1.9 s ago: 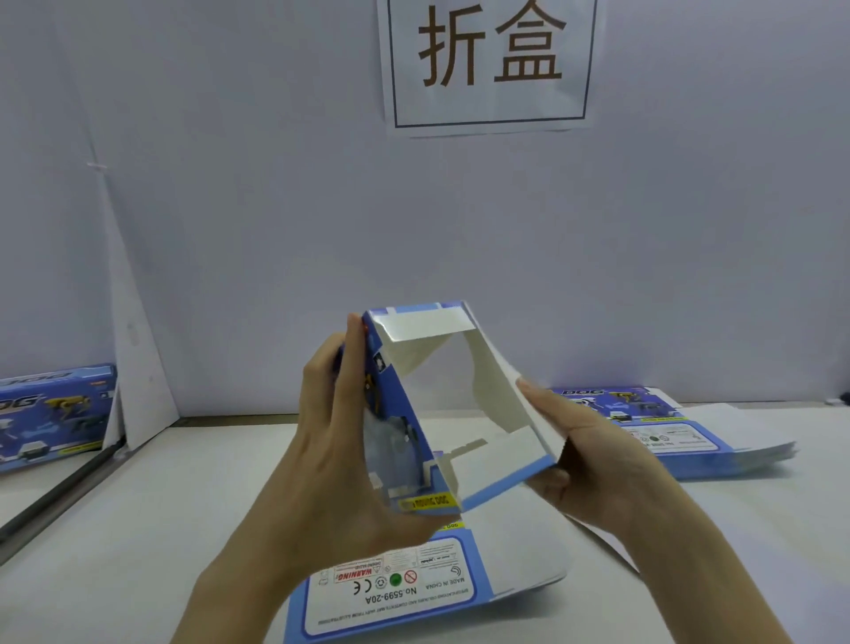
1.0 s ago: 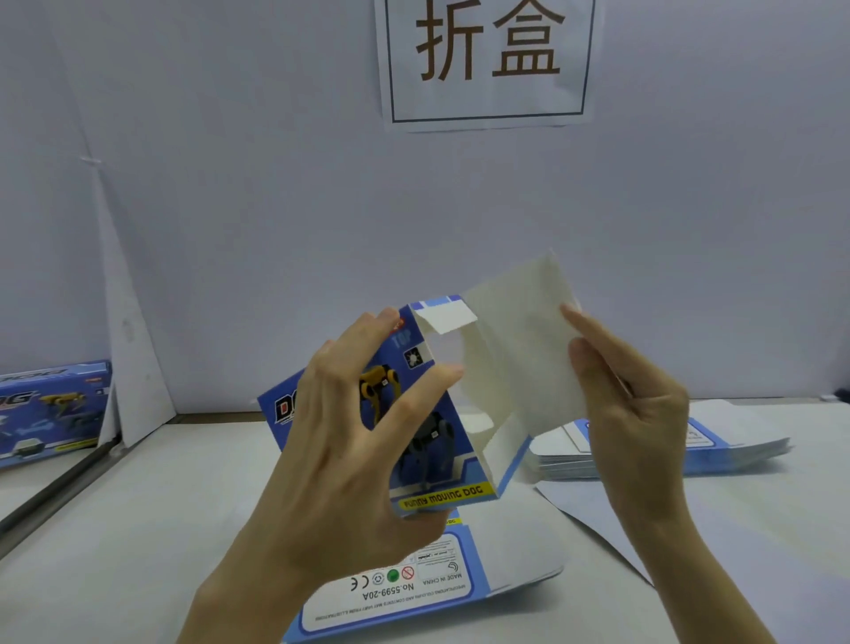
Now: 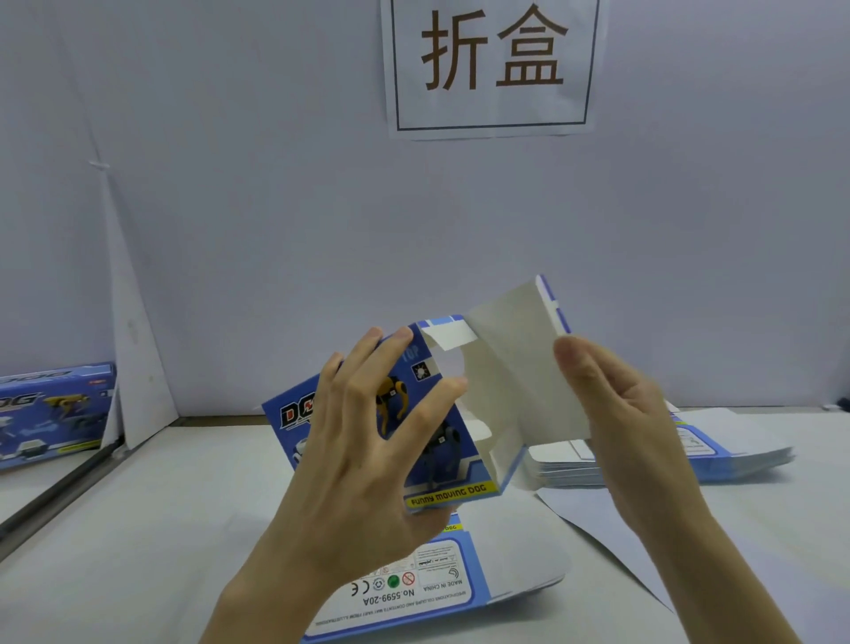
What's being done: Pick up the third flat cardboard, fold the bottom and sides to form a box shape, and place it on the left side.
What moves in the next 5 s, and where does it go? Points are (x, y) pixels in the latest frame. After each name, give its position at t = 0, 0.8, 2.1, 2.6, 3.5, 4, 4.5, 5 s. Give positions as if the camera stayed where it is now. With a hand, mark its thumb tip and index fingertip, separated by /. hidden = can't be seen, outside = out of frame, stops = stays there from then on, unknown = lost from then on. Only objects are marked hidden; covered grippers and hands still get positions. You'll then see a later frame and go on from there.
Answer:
blue toy dog cardboard box: (418, 412) (399, 406) (448, 518) (415, 466) (448, 371) (441, 470) (428, 475) (434, 474)
left hand: (469, 490)/(452, 377) (478, 466)/(423, 340) (384, 411)/(377, 401) (332, 399)/(331, 329) (378, 482)/(373, 465) (366, 388)/(371, 387) (355, 391)/(367, 385) (341, 402)/(354, 393)
right hand: (552, 341)/(526, 346) (484, 422)/(458, 325) (516, 398)/(493, 381) (466, 488)/(453, 365) (518, 375)/(505, 374) (501, 377)/(509, 425) (498, 413)/(504, 383) (500, 404)/(483, 377)

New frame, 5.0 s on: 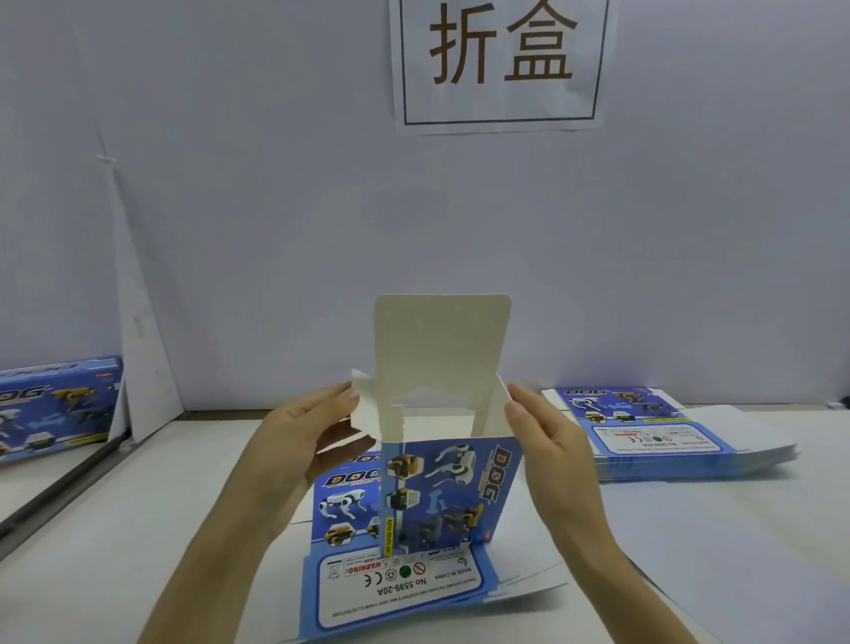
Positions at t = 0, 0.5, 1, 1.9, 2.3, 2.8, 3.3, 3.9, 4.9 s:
blue toy dog cardboard box: (445, 467) (433, 464) (450, 457) (446, 472) (447, 473) (446, 455) (443, 461) (442, 461) (440, 445)
left hand: (352, 395)/(365, 386) (342, 389)/(342, 388) (392, 398)/(379, 371) (424, 471)/(423, 446) (425, 478)/(414, 436) (489, 510)/(391, 394) (476, 511)/(378, 399) (474, 503)/(372, 395) (444, 446)/(333, 388)
right hand: (510, 399)/(493, 372) (498, 399)/(477, 377) (521, 399)/(499, 401) (502, 401)/(535, 350) (508, 398)/(520, 348) (500, 375)/(501, 360) (501, 446)/(504, 446) (512, 330)/(502, 305) (445, 477)/(467, 420)

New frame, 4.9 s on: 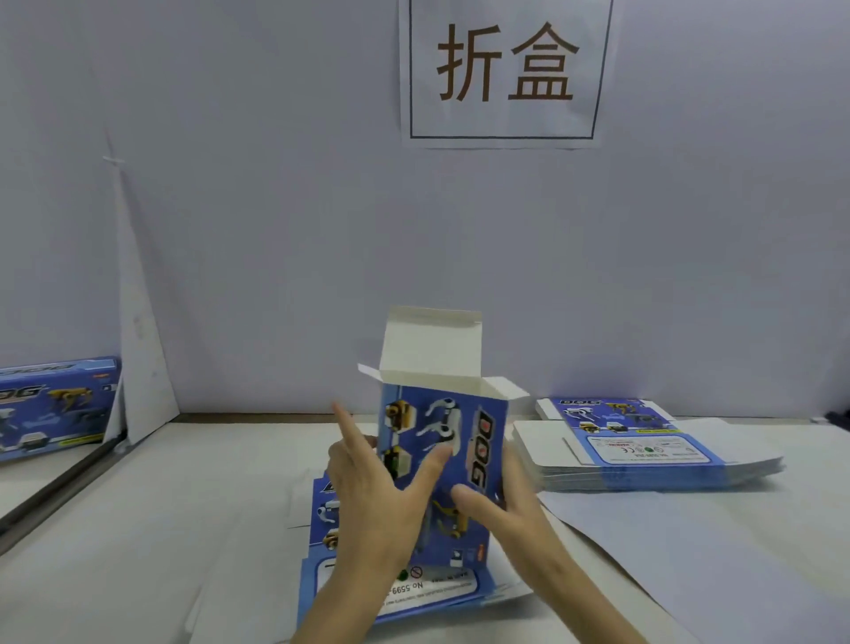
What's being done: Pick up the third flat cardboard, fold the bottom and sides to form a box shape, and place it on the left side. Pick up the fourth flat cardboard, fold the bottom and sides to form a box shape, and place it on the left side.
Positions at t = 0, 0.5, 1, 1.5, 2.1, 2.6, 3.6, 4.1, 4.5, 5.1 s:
blue toy dog cardboard box: (441, 451) (436, 461) (435, 462) (438, 462) (490, 405) (482, 389) (485, 376) (135, 332) outside outside
blue toy dog cardboard box: (418, 584) (418, 584) (418, 584) (418, 584) (418, 584) (418, 584) (418, 584) (366, 549) (385, 547) (399, 544)
left hand: (445, 453)/(336, 393) (409, 471)/(406, 457) (408, 473)/(407, 467) (400, 483)/(405, 492) (407, 474)/(393, 436) (412, 411)/(406, 369) (412, 437)/(407, 349) (170, 347)/(180, 354) (374, 527)/(380, 504) (375, 568)/(405, 515)
right hand: (445, 483)/(467, 428) (451, 510)/(472, 459) (453, 515)/(474, 460) (452, 512)/(474, 461) (476, 485)/(484, 464) (501, 433)/(489, 417) (490, 405)/(488, 365) (390, 554)/(397, 577) (402, 564)/(396, 558) (443, 538)/(426, 529)

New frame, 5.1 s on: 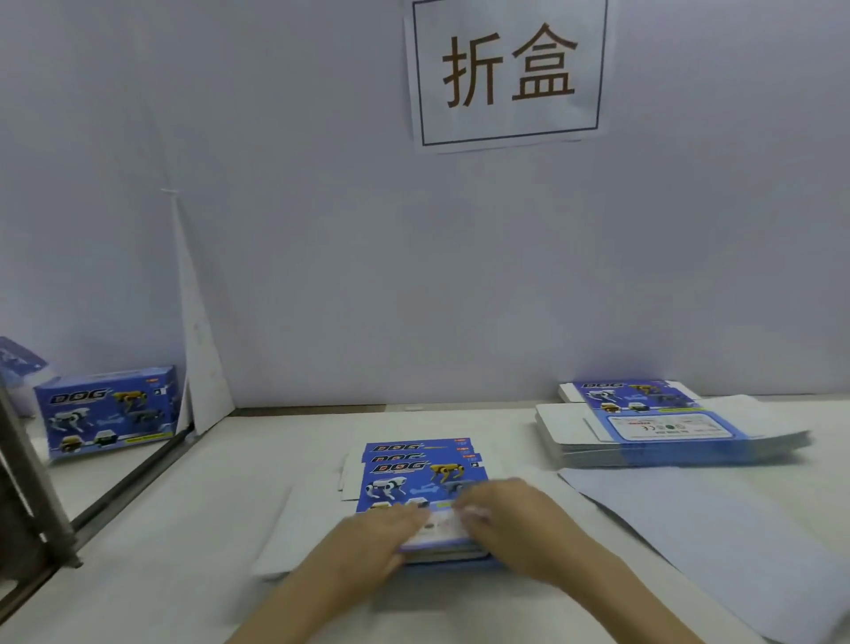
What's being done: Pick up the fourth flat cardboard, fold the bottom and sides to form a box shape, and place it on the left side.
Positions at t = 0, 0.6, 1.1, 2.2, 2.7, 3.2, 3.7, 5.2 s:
blue toy dog cardboard box: (425, 507) (461, 371) (469, 379) (485, 382) (484, 371) (432, 374) (477, 372) (491, 383)
left hand: (407, 532)/(432, 488) (401, 359)/(371, 312) (426, 369)/(401, 328) (425, 391)/(416, 364) (426, 388)/(412, 360) (429, 374)/(428, 365) (428, 383)/(412, 341) (476, 458)/(443, 344)
right hand: (464, 504)/(450, 498) (538, 355)/(544, 327) (494, 388)/(487, 373) (530, 379)/(520, 369) (538, 375)/(529, 365) (466, 386)/(446, 363) (533, 375)/(538, 348) (520, 392)/(509, 400)

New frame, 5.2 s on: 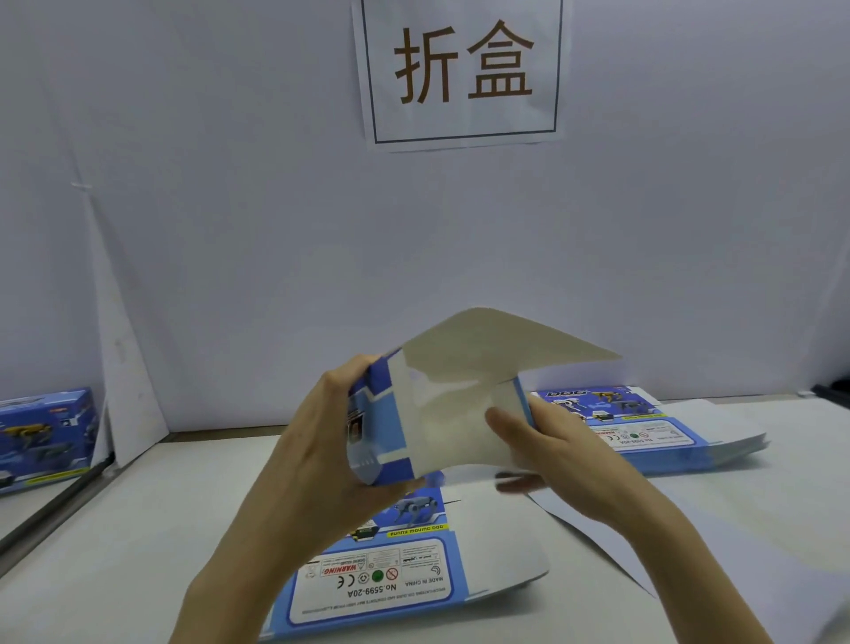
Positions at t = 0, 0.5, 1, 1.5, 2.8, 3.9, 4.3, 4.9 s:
blue toy dog cardboard box: (445, 412) (470, 426) (443, 435) (452, 422) (443, 403) (431, 417) (422, 420) (423, 420)
left hand: (432, 495)/(392, 361) (417, 395)/(424, 356) (387, 422)/(413, 409) (386, 388)/(387, 357) (457, 498)/(372, 328) (458, 519)/(398, 342) (468, 515)/(413, 350) (465, 518)/(409, 348)
right hand: (482, 412)/(470, 422) (540, 414)/(541, 448) (508, 395)/(526, 433) (513, 412)/(512, 412) (555, 344)/(536, 334) (558, 356)/(569, 312) (581, 335)/(538, 317) (557, 357)/(536, 347)

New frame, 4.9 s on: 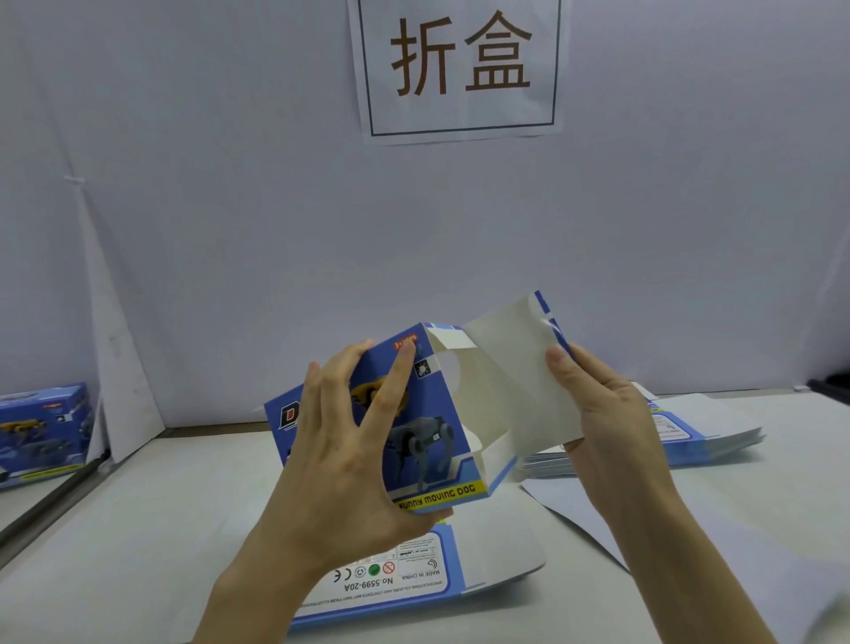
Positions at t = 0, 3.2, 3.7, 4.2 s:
blue toy dog cardboard box: (418, 414) hidden hidden (409, 516)

